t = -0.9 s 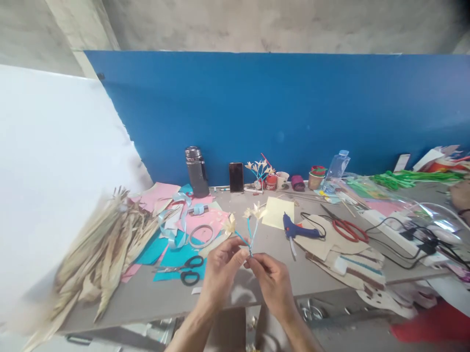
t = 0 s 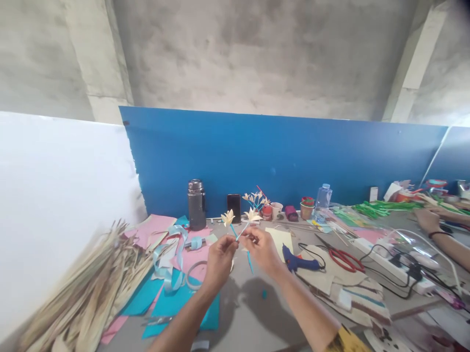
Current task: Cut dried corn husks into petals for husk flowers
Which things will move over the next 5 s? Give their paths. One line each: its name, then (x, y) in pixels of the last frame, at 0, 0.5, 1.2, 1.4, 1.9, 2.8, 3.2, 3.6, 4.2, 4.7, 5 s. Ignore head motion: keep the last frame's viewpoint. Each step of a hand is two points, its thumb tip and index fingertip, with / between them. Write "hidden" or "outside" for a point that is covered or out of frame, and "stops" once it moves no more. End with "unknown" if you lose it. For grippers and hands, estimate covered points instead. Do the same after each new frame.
husk flower sprig with blue stems: (239, 230) (238, 235) (246, 230) (247, 228) (244, 232) (237, 232) (243, 230) (243, 230) (232, 230) stops
single husk flower with teal stem: (249, 258) (249, 258) (249, 258) (249, 258) hidden hidden hidden hidden (250, 254) (252, 233) (254, 228)
left hand: (237, 243)/(237, 248) (240, 250)/(235, 254) (246, 256)/(245, 260) (246, 257)/(246, 256) (245, 252)/(244, 255) (242, 251)/(239, 255) (244, 252)/(242, 257) (242, 251)/(241, 253) (237, 247)/(234, 252) stops
right hand: (241, 237)/(239, 239) (238, 239)/(240, 248) (246, 235)/(249, 241) (247, 236)/(250, 241) (243, 239)/(245, 244) (242, 242)/(240, 245) (241, 244)/(243, 251) (243, 242)/(244, 248) (250, 245)/(256, 257) (249, 235)/(252, 241) (250, 233)/(254, 239)

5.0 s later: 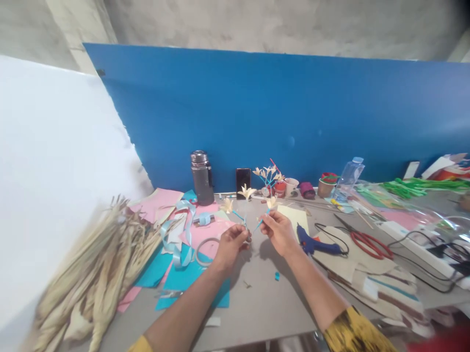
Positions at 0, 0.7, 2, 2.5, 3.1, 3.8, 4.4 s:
husk flower sprig with blue stems: (239, 210) (246, 217) (237, 212) (238, 215) (239, 216) (232, 215) (240, 209)
single husk flower with teal stem: (268, 211) (266, 217) (258, 211) (256, 214) (258, 213) (253, 210) (261, 213)
right hand: (263, 216)/(267, 220) (258, 219)/(262, 225) (253, 230)/(252, 233) (251, 232)/(250, 234) (248, 230)/(252, 234) stops

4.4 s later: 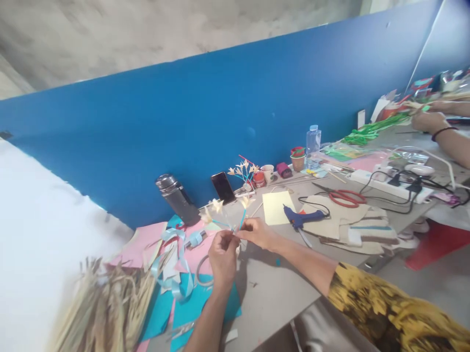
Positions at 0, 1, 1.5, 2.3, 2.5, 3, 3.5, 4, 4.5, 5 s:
husk flower sprig with blue stems: (221, 218) (229, 213) (227, 211) (229, 207) (231, 206) (227, 217) (222, 210) (220, 215) (220, 215) (229, 220)
single husk flower with teal stem: (243, 213) (246, 212) (251, 208) (252, 210) (252, 209) (243, 211) (248, 206) (247, 209) (246, 210) (237, 209)
left hand: (237, 237)/(233, 237) (241, 238)/(237, 241) (242, 237)/(241, 238) (243, 240)/(242, 237) (240, 237)/(241, 239) (246, 255)/(246, 261) (238, 238)/(240, 244) (239, 238)/(240, 240) (236, 237)/(235, 241) (232, 239)/(235, 241)
right hand: (234, 235)/(240, 238) (238, 232)/(242, 236) (237, 229)/(246, 235) (238, 226)/(246, 234) (238, 227)/(245, 233) (246, 246)/(246, 249) (234, 232)/(239, 236) (236, 233)/(240, 238) (238, 228)/(242, 235) (240, 222)/(242, 233)

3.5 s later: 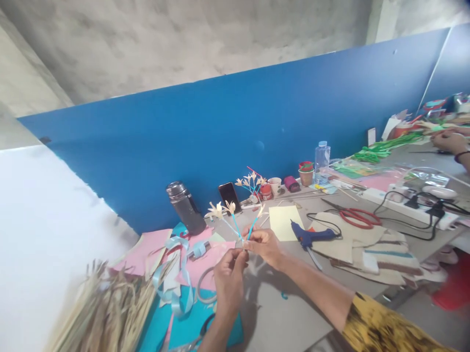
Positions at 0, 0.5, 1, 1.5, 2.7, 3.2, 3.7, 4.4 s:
husk flower sprig with blue stems: (230, 222) (228, 227) (227, 227) (236, 233) (242, 234) (240, 230) stops
single husk flower with teal stem: (256, 219) (255, 223) (254, 223) (245, 222) (252, 222) (256, 223) (253, 223) (258, 226)
left hand: (245, 253)/(246, 260) (246, 253)/(247, 255) (243, 251)/(242, 255) (239, 254)/(241, 256) (244, 253)/(243, 253) (245, 252)/(242, 247) (244, 251)/(239, 248) (248, 251)/(244, 241)
right hand: (242, 247)/(245, 251) (243, 247)/(247, 253) (246, 242)/(249, 250) (247, 236)/(249, 247) (243, 249)/(245, 253) (244, 244)/(248, 250) (245, 243)/(247, 248) (245, 248)/(245, 251)

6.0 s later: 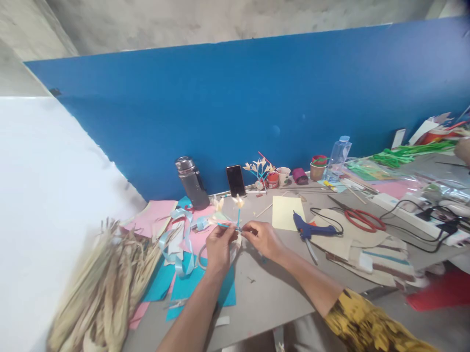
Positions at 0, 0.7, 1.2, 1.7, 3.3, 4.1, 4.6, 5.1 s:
husk flower sprig with blue stems: (225, 218) (229, 212) (233, 217) (227, 219) (247, 189) stops
single husk flower with teal stem: (239, 211) (240, 206) (251, 214) (255, 216) (268, 190) stops
left hand: (235, 225)/(233, 228) (242, 229)/(238, 226) (247, 235)/(246, 236) (247, 232)/(243, 235) (245, 231)/(245, 232) (246, 232)/(250, 236) stops
right hand: (242, 234)/(241, 233) (243, 235)/(244, 240) (243, 229)/(249, 232) (243, 228)/(247, 232) (253, 213)/(253, 216) stops

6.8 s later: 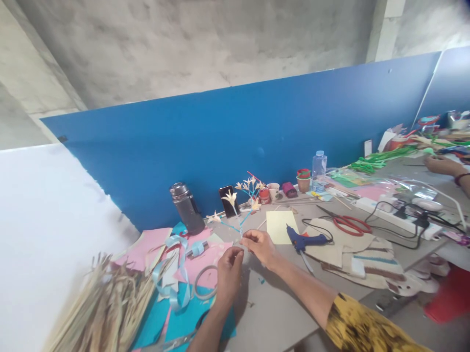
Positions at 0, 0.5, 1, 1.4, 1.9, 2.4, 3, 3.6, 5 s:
husk flower sprig with blue stems: (231, 217) (233, 217) (235, 217) (242, 218) (237, 226) (239, 224) (233, 219) (235, 217) (221, 229)
single husk flower with teal stem: (251, 211) (252, 214) (254, 217) (262, 219) (259, 224) (260, 221) (251, 212) (254, 211) (238, 221)
right hand: (241, 240)/(242, 243) (240, 246)/(242, 246) (240, 245)/(244, 247) (241, 239)/(247, 246) (239, 244)/(248, 252) (241, 242)/(249, 249) (243, 242)/(243, 245) (245, 240)/(245, 243) (238, 252)/(238, 254)

